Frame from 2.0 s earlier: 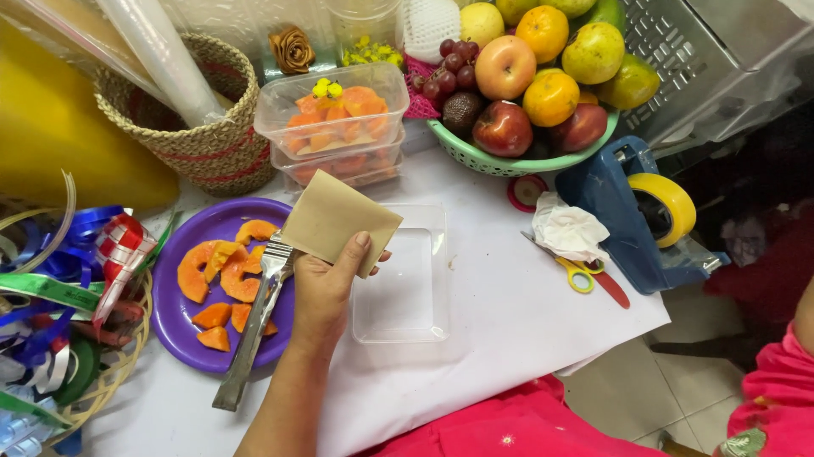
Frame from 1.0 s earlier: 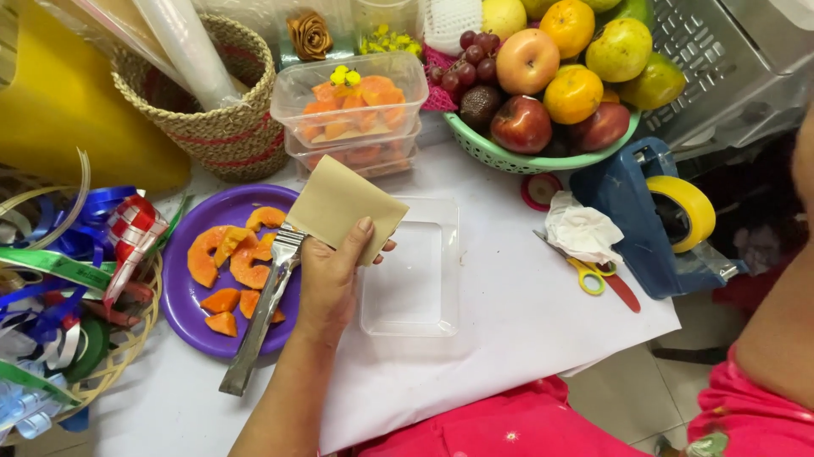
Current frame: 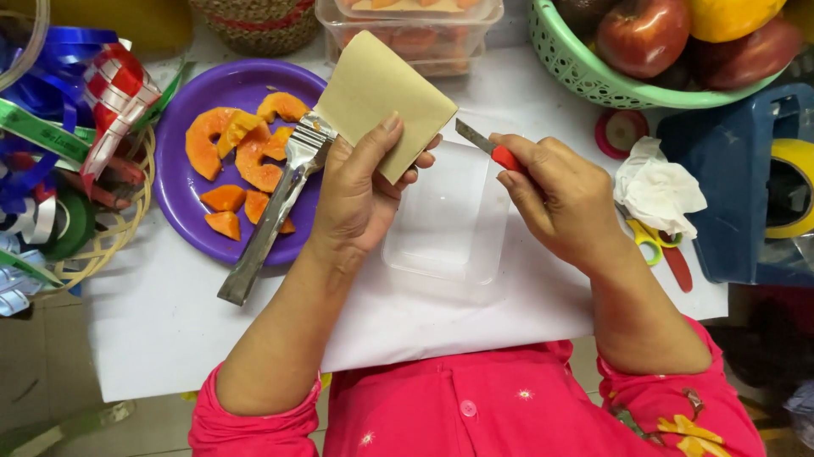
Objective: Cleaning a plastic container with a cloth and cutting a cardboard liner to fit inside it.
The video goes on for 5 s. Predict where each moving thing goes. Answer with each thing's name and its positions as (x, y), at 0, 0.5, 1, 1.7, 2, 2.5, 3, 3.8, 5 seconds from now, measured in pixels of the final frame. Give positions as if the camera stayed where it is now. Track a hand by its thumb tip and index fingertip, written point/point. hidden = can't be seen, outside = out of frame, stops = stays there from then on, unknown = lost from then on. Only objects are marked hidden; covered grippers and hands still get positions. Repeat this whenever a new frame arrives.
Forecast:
stack of brown cardboard sheets: (384, 105) (389, 105) (393, 107) (414, 120) (422, 123) (428, 131) (429, 132) (436, 138) (431, 131)
red utility knife: (504, 156) (507, 157) (507, 156) (507, 151) (512, 150) (514, 150) (505, 149) (526, 142) (553, 143)
left hand: (399, 113)/(408, 112) (398, 112)/(413, 114) (405, 115)/(418, 114) (437, 147)/(442, 148) (444, 152)/(450, 146) (450, 159)/(454, 148) (425, 129)/(441, 128) (433, 139)/(449, 125) (411, 122)/(443, 119)
right hand: (504, 168)/(496, 141) (508, 168)/(499, 143) (508, 166)/(499, 139) (508, 162)/(503, 147) (515, 158)/(513, 148) (514, 155)/(507, 127) (513, 157)/(491, 120) (527, 145)/(518, 132) (541, 152)/(533, 137)

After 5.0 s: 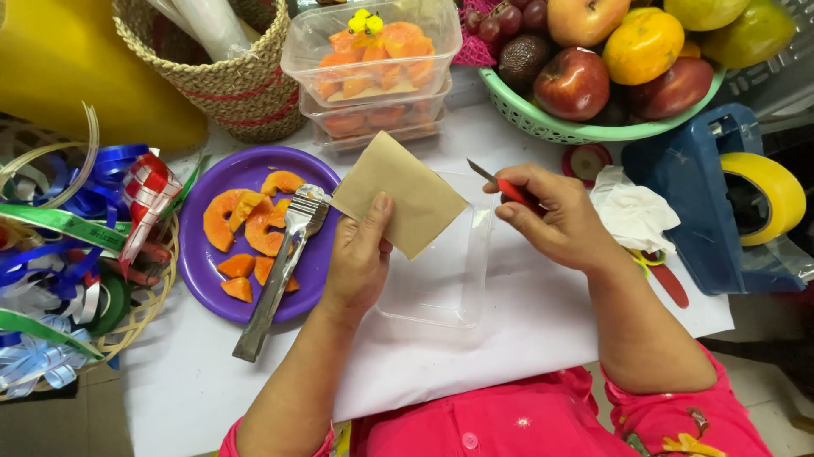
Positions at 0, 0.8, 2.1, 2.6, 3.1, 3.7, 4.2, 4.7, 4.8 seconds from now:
stack of brown cardboard sheets: (398, 194) (418, 206) (424, 210) (428, 188) (420, 195) (410, 185) (428, 196) (415, 196) (413, 195)
red utility knife: (509, 189) (507, 206) (506, 202) (509, 194) (509, 198) (488, 198) (498, 203) (483, 199) (482, 202)
left hand: (379, 189)/(408, 183) (394, 202)/(359, 151) (382, 185)/(393, 177) (372, 174)/(398, 172) (358, 175)/(395, 161) (385, 184)/(405, 174) (419, 212)/(429, 194) (385, 188)/(412, 180) (382, 188)/(406, 180)
right hand: (500, 198)/(491, 186) (473, 231)/(471, 217) (471, 244)/(464, 181) (481, 214)/(468, 183) (478, 215)/(467, 188) (497, 205)/(466, 178) (472, 213)/(466, 179) (499, 202)/(471, 177) (497, 206)/(474, 183)

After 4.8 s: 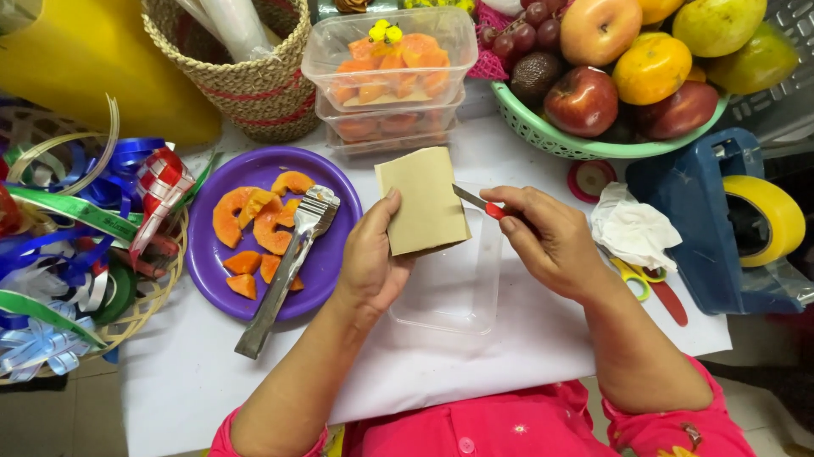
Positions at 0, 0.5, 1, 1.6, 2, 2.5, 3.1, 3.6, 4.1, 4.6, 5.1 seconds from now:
stack of brown cardboard sheets: (422, 201) (398, 189) (395, 188) (424, 194) (432, 198) (429, 197) (434, 206) (432, 210) (440, 214) (449, 224) (452, 228)
red utility knife: (492, 209) (467, 229) (462, 217) (473, 200) (472, 199) (471, 199) (470, 198) (477, 199) (490, 190) (500, 184) (503, 185)
left hand: (393, 192)/(417, 186) (369, 185)/(388, 177) (369, 182)/(399, 186) (409, 193)/(431, 213) (417, 204)/(432, 205) (422, 206)/(390, 159) (426, 204)/(426, 196) (426, 204)/(427, 200) (426, 206)/(436, 205) (432, 214)/(442, 213) (435, 217)/(444, 219)
right hand: (506, 214)/(485, 190) (492, 232)/(476, 230) (492, 222)/(480, 217) (496, 207)/(482, 188) (504, 213)/(471, 180) (501, 218)/(469, 182) (496, 210)/(478, 187) (498, 208)/(478, 193) (502, 205)/(484, 191) (507, 201)/(491, 186) (507, 201)/(490, 187)

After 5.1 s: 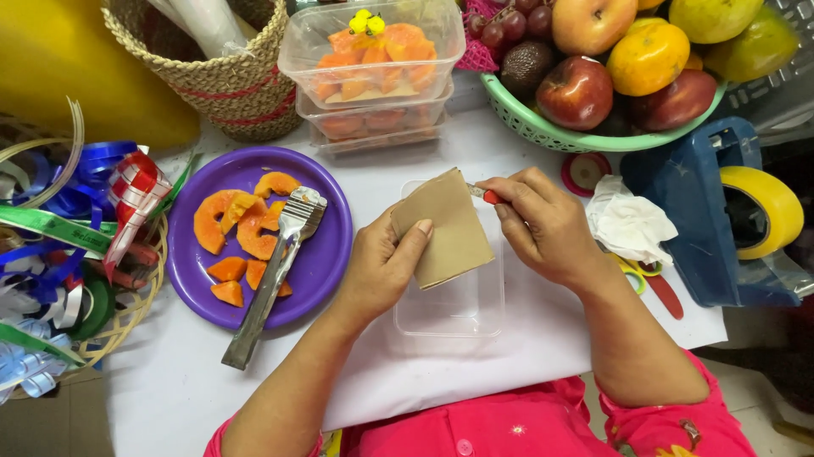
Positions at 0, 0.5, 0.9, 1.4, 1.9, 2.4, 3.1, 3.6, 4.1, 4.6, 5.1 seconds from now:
stack of brown cardboard sheets: (441, 228) (434, 225) (437, 218) (408, 212) (407, 236) (528, 201) (535, 194) (535, 202) (518, 213) stops
single brown cardboard liner: hidden hidden hidden hidden hidden hidden hidden hidden (551, 196) (470, 214) (381, 244)
red utility knife: (491, 196) (558, 155) (599, 183) (573, 180) (576, 249) stops
empty clear plastic container: (449, 264) (449, 264) (449, 264) (449, 264) (449, 264) (434, 252) (412, 231) (410, 228) (408, 230) (413, 237) (415, 231)
left hand: (424, 217)/(434, 219) (420, 215)/(432, 215) (423, 221)/(412, 238) (398, 219)/(397, 221) (420, 223)/(414, 220) (395, 216)/(382, 172) (359, 207)/(344, 161) (363, 195)/(344, 158) (374, 216)/(347, 173) (368, 220)/(354, 178) (367, 218)/(354, 175)
right hand: (498, 199)/(480, 184) (561, 169)/(546, 147) (611, 201)/(603, 164) (576, 200)/(581, 178) (453, 224)/(449, 180) (566, 187)/(594, 188) (571, 184)/(587, 172) (575, 178)/(582, 177) (580, 183)/(581, 177) (516, 183)/(502, 168) (438, 223)/(409, 226)

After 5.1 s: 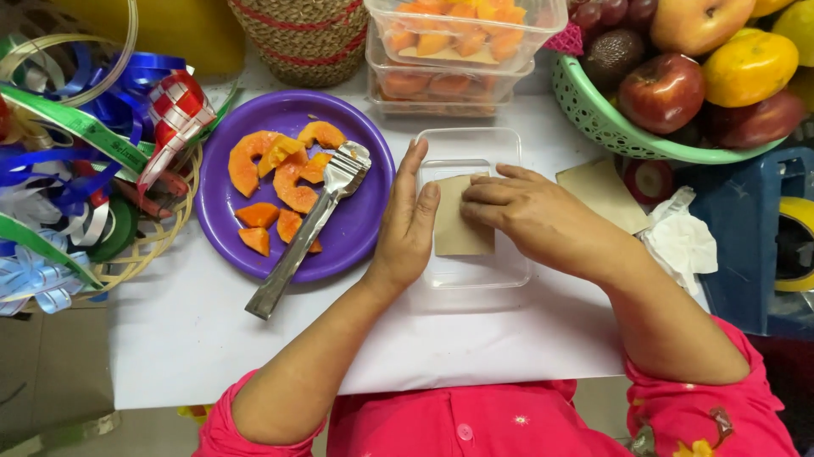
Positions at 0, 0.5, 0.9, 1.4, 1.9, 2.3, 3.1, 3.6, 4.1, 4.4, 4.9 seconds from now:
metal serving tongs: (309, 228) (309, 228) (309, 228) (309, 228) (309, 228) (309, 228) (320, 216) (520, 198) (631, 107) (552, 65) (502, 82)
left hand: (431, 188)/(422, 142) (431, 201)/(424, 143) (426, 210)/(424, 144) (426, 212)/(429, 146) (432, 211)/(438, 147) (455, 236)/(450, 175) (284, 288)/(274, 285) (432, 289)/(451, 286) (491, 267)/(483, 224) (477, 264)/(475, 195) (474, 253)/(482, 186)
right hand: (497, 206)/(465, 204) (470, 243)/(456, 229) (472, 245)/(460, 227) (475, 246)/(468, 228) (477, 245)/(474, 229) (491, 235)/(487, 213) (526, 228)/(509, 200) (469, 313)/(437, 230) (595, 176)/(574, 149) (524, 155)/(553, 130) (509, 166)/(528, 140)

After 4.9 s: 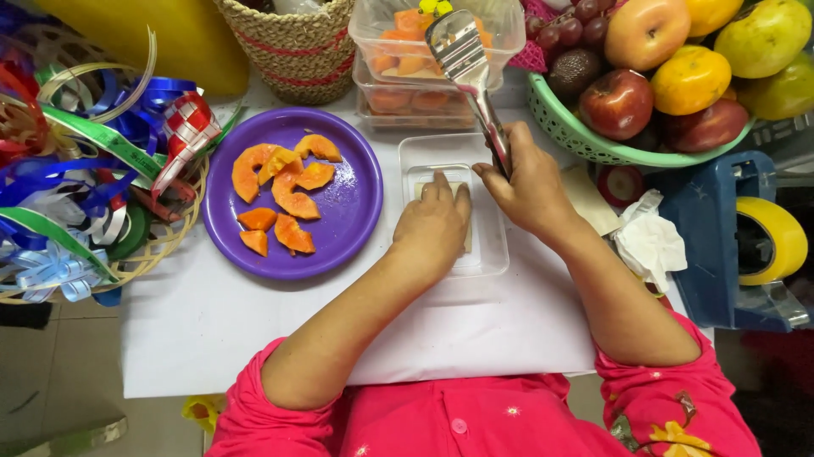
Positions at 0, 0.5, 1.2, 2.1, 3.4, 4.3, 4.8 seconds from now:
metal serving tongs: (476, 94) (470, 119) (469, 128) (469, 132) (468, 133) (466, 139) (473, 132)
left hand: (454, 251)/(459, 188) (448, 212)/(454, 175) (442, 210)/(454, 184) (439, 186)/(444, 181) (459, 231)/(463, 212) (471, 247)/(464, 210) (408, 217)/(402, 191)
right hand: (481, 169)/(498, 145) (480, 186)/(490, 153) (487, 187)/(491, 161) (491, 186)/(494, 165) stops

